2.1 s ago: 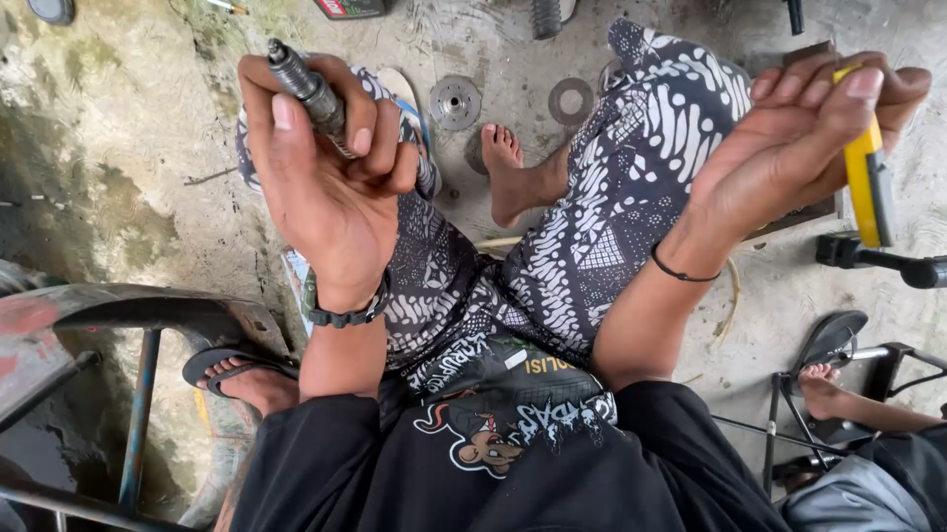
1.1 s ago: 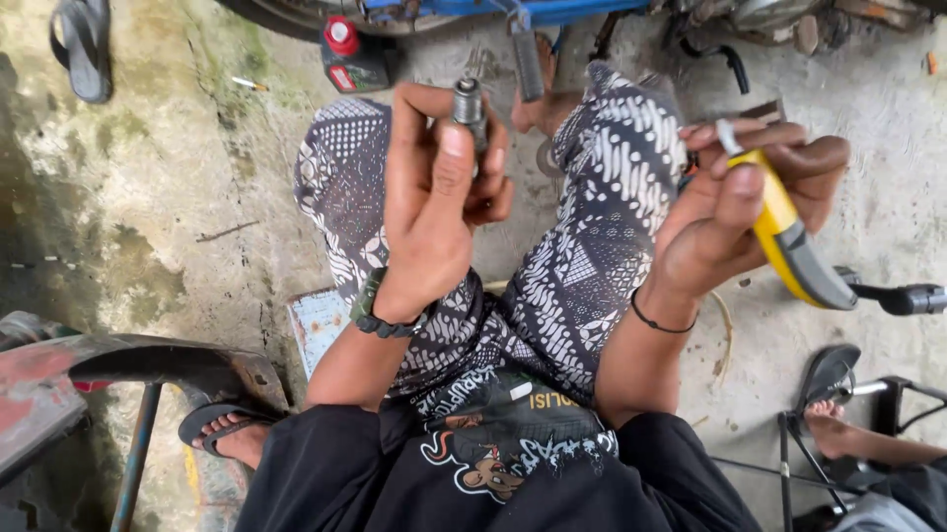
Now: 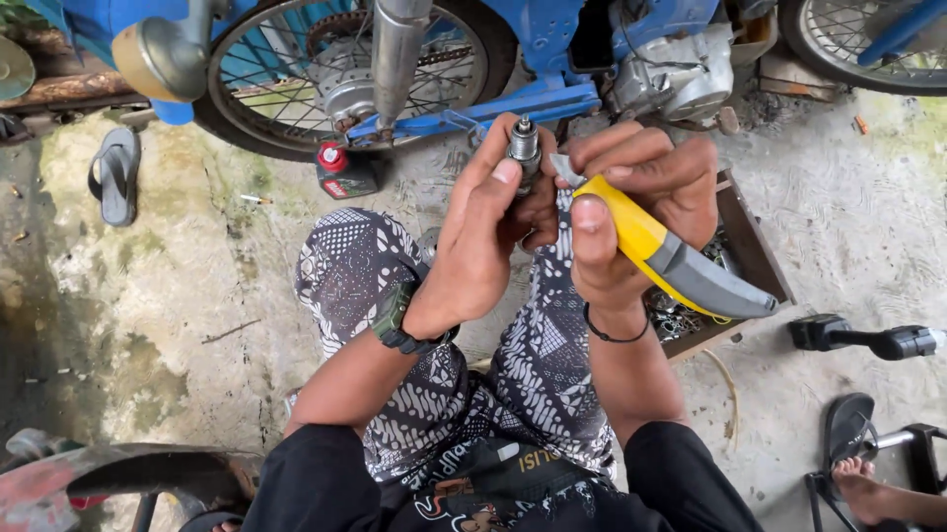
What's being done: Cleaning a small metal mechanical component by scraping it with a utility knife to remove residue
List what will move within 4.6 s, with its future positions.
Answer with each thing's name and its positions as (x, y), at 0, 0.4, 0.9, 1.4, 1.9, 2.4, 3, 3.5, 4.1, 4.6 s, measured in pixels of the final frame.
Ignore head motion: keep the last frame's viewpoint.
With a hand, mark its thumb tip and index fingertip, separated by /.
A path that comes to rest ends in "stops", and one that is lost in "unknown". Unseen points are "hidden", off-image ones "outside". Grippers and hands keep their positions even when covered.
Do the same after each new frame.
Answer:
metal spark plug: (524, 149) (530, 122) (531, 144) (546, 31) outside outside (490, 15) stops
yellow and grey utility knife: (660, 248) (669, 231) (673, 245) (732, 140) (666, 44) (615, 51) (595, 47) (592, 47) (597, 50) (601, 51)
left hand: (520, 160)/(555, 171) (525, 135)/(561, 139) (525, 155)/(560, 158) (550, 59)/(579, 73) outside/(527, 3) outside/(519, 14) (502, 22)/(508, 33) stops
right hand: (587, 193)/(624, 182) (595, 172)/(626, 162) (594, 188)/(623, 172) (640, 62)/(663, 55) outside (534, 15)/(578, 17) (521, 13)/(562, 19) (518, 11)/(555, 22) (523, 11)/(561, 24) (527, 11)/(564, 27)

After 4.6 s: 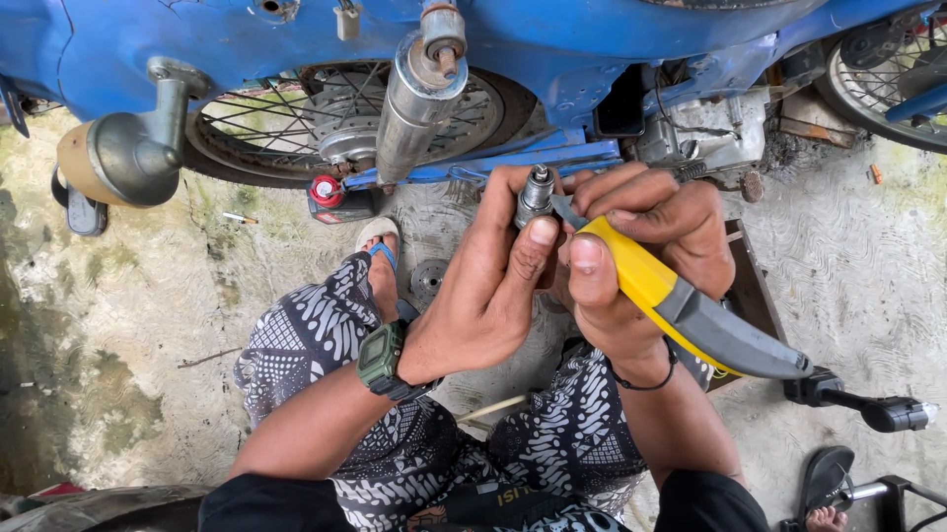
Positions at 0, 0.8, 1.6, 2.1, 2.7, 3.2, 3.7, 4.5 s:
metal spark plug: (534, 199) (530, 194) (499, 183) (521, 182) (524, 192) stops
yellow and grey utility knife: (675, 299) (676, 288) (656, 259) (661, 273) (646, 283) (641, 291) (632, 293) (641, 292)
left hand: (547, 226)/(556, 199) (548, 219)/(548, 204) (524, 194)/(553, 169) (524, 200)/(557, 190) (543, 210)/(545, 195) (540, 212)/(531, 202) (535, 212)/(514, 214) (538, 214)/(524, 209)
right hand: (586, 236)/(625, 235) (585, 234)/(625, 228) (569, 205)/(611, 200) (573, 226)/(615, 217) (560, 231)/(601, 225) (553, 234)/(596, 231) (547, 238)/(588, 231) (558, 233)/(599, 234)

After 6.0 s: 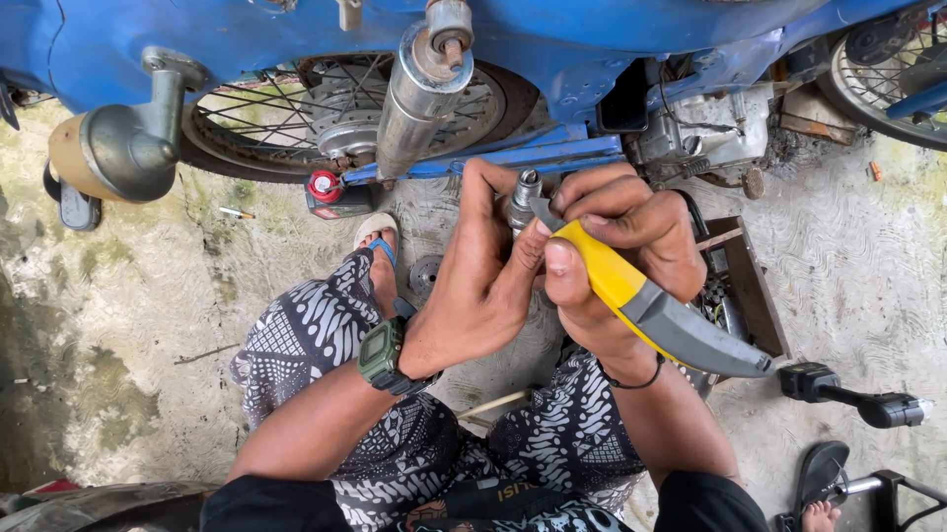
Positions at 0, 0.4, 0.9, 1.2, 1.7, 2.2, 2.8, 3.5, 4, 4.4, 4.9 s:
metal spark plug: (524, 201) (521, 203) (560, 273) (564, 392) (415, 506) (337, 495) (484, 271) (597, 476) outside outside outside
yellow and grey utility knife: (641, 300) (628, 301) (692, 396) outside outside (661, 522) (612, 492) (669, 473) outside outside outside
left hand: (543, 218)/(523, 212) (535, 217)/(508, 212) (576, 303)/(561, 275) (584, 430)/(562, 390) (413, 528)/(459, 488) (305, 509)/(370, 484) (467, 272)/(513, 270) (600, 507)/(634, 481) outside outside outside
right hand: (558, 240)/(597, 240) (540, 239)/(586, 243) (607, 339)/(644, 324) (641, 479)/(674, 447) outside/(745, 487) (624, 423)/(624, 410) (626, 387)/(628, 378) (649, 433)/(653, 426) outside outside outside

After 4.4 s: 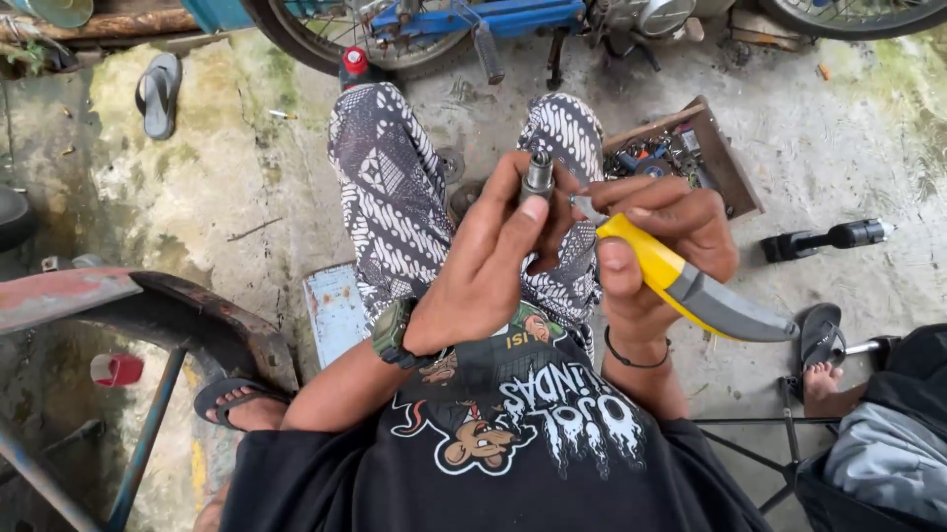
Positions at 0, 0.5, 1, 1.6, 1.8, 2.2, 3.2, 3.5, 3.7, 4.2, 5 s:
metal spark plug: (537, 182) (540, 248) (537, 255) (533, 251) (531, 250) (533, 252) (533, 259) stops
yellow and grey utility knife: (681, 281) (665, 326) (652, 336) (640, 348) (631, 352) (631, 355) (650, 343) (648, 349) (645, 355) (637, 362) (638, 365)
left hand: (541, 195)/(575, 191) (561, 268)/(543, 257) (558, 270)/(530, 265) (554, 267)/(524, 257) (552, 267)/(524, 256) (551, 269)/(517, 259) (559, 270)/(525, 264) (560, 270)/(524, 267) stops
right hand: (609, 239)/(638, 225) (592, 281)/(622, 272) (581, 290)/(610, 288) (570, 291)/(606, 291) (561, 299)/(599, 293) (556, 301)/(597, 296) (583, 282)/(617, 283) (580, 295)/(614, 292) (576, 301)/(609, 294) (567, 311)/(601, 303) (567, 311)/(605, 306)

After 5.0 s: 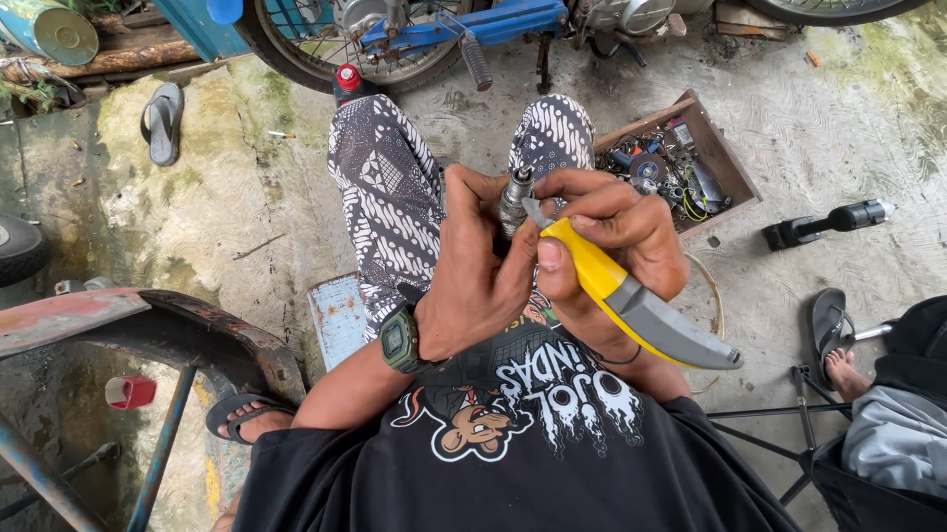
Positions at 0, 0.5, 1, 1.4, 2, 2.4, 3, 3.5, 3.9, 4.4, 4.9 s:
metal spark plug: (515, 202) (520, 204) (494, 192) (490, 200) (517, 203) (518, 200) (502, 174) (511, 158) (498, 149) (498, 148) (512, 165)
yellow and grey utility knife: (623, 294) (636, 282) (623, 263) (658, 238) (649, 258) (659, 253) (669, 235) (670, 220) (624, 167) (611, 183) (598, 193)
left hand: (541, 213)/(503, 212) (543, 218)/(516, 207) (520, 199)/(523, 179) (529, 202)/(526, 202) (528, 215)/(539, 221) (539, 217)/(536, 207) (503, 197)/(548, 134) (517, 186)/(531, 129) (508, 173)/(513, 135) (510, 172)/(509, 142) (524, 192)/(520, 167)
right hand: (549, 241)/(588, 238) (568, 225)/(603, 229) (548, 220)/(579, 218) (594, 210)/(599, 206) (569, 232)/(596, 214) (582, 234)/(611, 209) (616, 221)/(623, 174) (612, 189)/(635, 168) (636, 145)/(613, 93) (613, 204)/(605, 175) (573, 202)/(562, 148)

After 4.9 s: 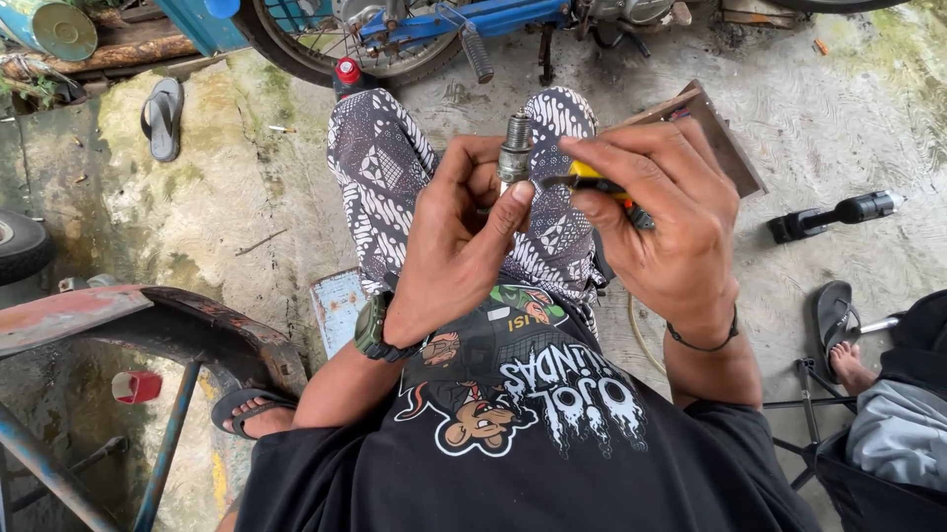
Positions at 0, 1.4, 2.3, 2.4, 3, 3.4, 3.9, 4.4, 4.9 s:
metal spark plug: (515, 158) (519, 174) (523, 182) (523, 182) (509, 173) (509, 173) (511, 174) (499, 172) (501, 184)
yellow and grey utility knife: (604, 186) (633, 199) (645, 206) (647, 208) (631, 207) (631, 206) (606, 198) (574, 206) (571, 221)
left hand: (528, 186)/(523, 161) (532, 202)/(527, 184) (535, 213)/(533, 188) (535, 216)/(529, 191) (515, 207)/(519, 157) (519, 207)/(520, 151) (512, 204)/(538, 172) (510, 197)/(521, 169) (519, 208)/(525, 186)
right hand: (578, 196)/(566, 140) (547, 177)/(557, 163) (549, 176)/(562, 170) (552, 179)/(566, 170) (541, 176)/(556, 170) (539, 179)/(555, 166) (547, 191)/(565, 168) (537, 209)/(540, 157) (530, 220)/(537, 179)

